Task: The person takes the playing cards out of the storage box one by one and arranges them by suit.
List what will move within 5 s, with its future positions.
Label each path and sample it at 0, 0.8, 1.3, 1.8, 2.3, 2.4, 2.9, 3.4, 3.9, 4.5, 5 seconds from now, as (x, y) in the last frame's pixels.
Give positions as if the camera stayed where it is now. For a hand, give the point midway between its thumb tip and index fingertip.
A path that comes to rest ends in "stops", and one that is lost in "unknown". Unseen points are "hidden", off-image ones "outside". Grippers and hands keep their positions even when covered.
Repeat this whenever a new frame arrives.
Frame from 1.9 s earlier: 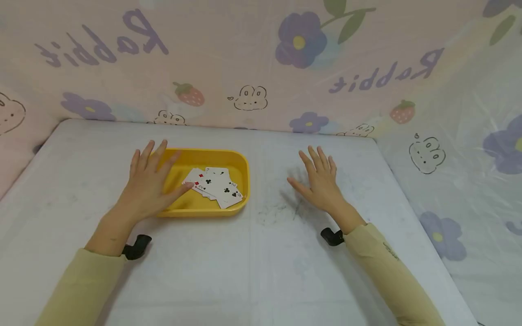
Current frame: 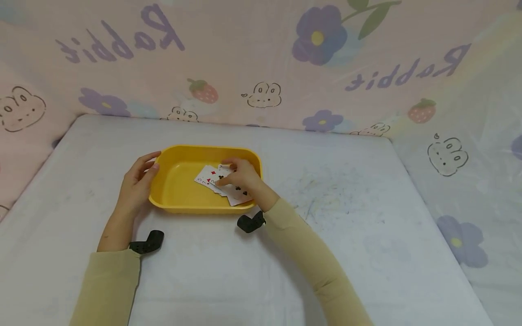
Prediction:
two of clubs playing card: (228, 175) (231, 178) (231, 164) (253, 147) (269, 146) (272, 146) (276, 156) stops
right hand: (220, 173) (226, 170) (233, 148) (258, 132) (275, 131) (278, 133) (282, 146) (283, 149) (273, 139) (247, 138) (228, 152)

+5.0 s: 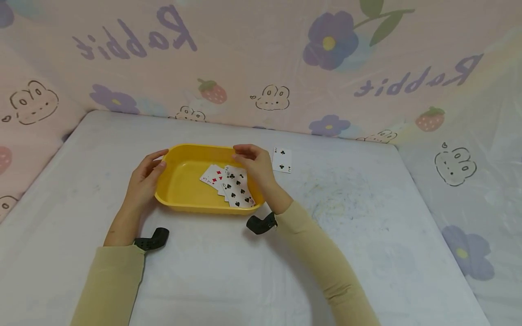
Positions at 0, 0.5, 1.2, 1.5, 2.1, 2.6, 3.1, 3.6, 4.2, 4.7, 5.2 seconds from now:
ten of clubs playing card: (236, 178) (234, 179) (231, 182) (231, 185) (228, 188) (230, 189) (231, 188) (231, 190) (230, 188) (232, 172) (238, 160)
right hand: (235, 152) (229, 167) (229, 174) (228, 177) (220, 185) (221, 182) (227, 180) (229, 178) (228, 174) (231, 159) (240, 143)

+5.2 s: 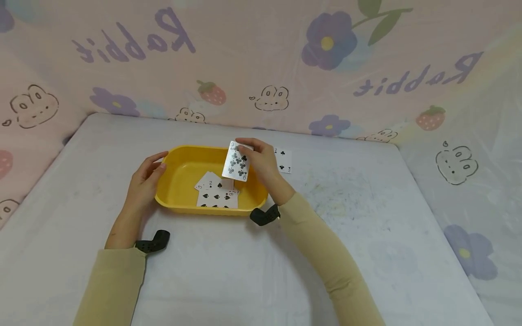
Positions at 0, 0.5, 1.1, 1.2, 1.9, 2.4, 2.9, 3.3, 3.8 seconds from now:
ten of clubs playing card: (237, 161) (254, 161) (278, 166) (281, 167) (284, 186) stops
right hand: (239, 143) (255, 143) (277, 153) (280, 155) (283, 175) (280, 177) (277, 166) (255, 154) (221, 167)

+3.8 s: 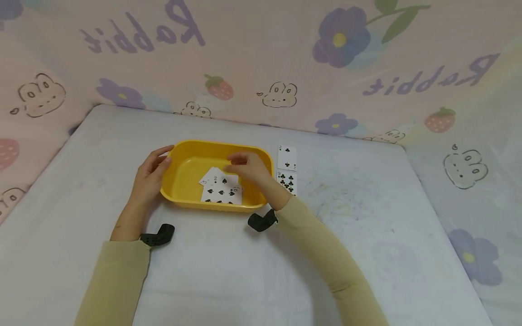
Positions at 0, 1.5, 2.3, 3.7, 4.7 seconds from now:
three of clubs playing card: hidden (220, 175) (229, 153) (275, 150) (297, 206)
five of diamonds playing card: hidden hidden (231, 170) (236, 189) (236, 189)
right hand: (227, 163) (213, 171) (238, 139) (286, 140) (306, 197)

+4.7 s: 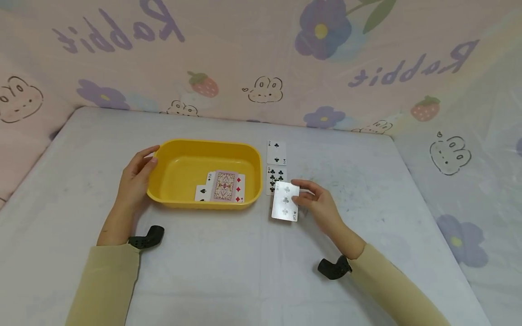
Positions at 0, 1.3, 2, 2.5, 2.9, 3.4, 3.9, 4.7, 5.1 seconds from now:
three of clubs playing card: (285, 201) (277, 216) stops
five of diamonds playing card: (224, 187) (224, 187) (224, 187) (224, 187) (223, 185) (222, 186) (215, 180) (205, 167) (213, 165)
right hand: (295, 192) (279, 187) (227, 166) (218, 176) (218, 180) (223, 181) (224, 166) (219, 165) (223, 161)

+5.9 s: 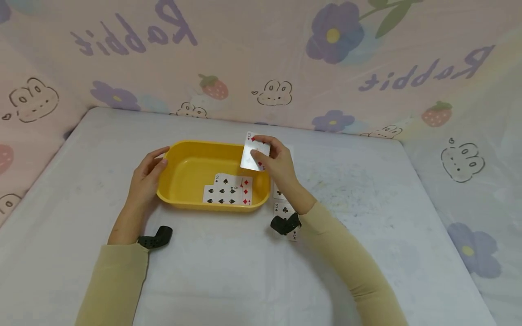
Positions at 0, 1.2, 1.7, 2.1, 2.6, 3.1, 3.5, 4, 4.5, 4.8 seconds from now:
five of diamonds playing card: (255, 152) (307, 155) stops
right hand: (255, 145) (312, 149) (315, 152) (311, 154) (291, 148) (264, 151) (241, 165) (238, 179) (239, 188) (233, 182)

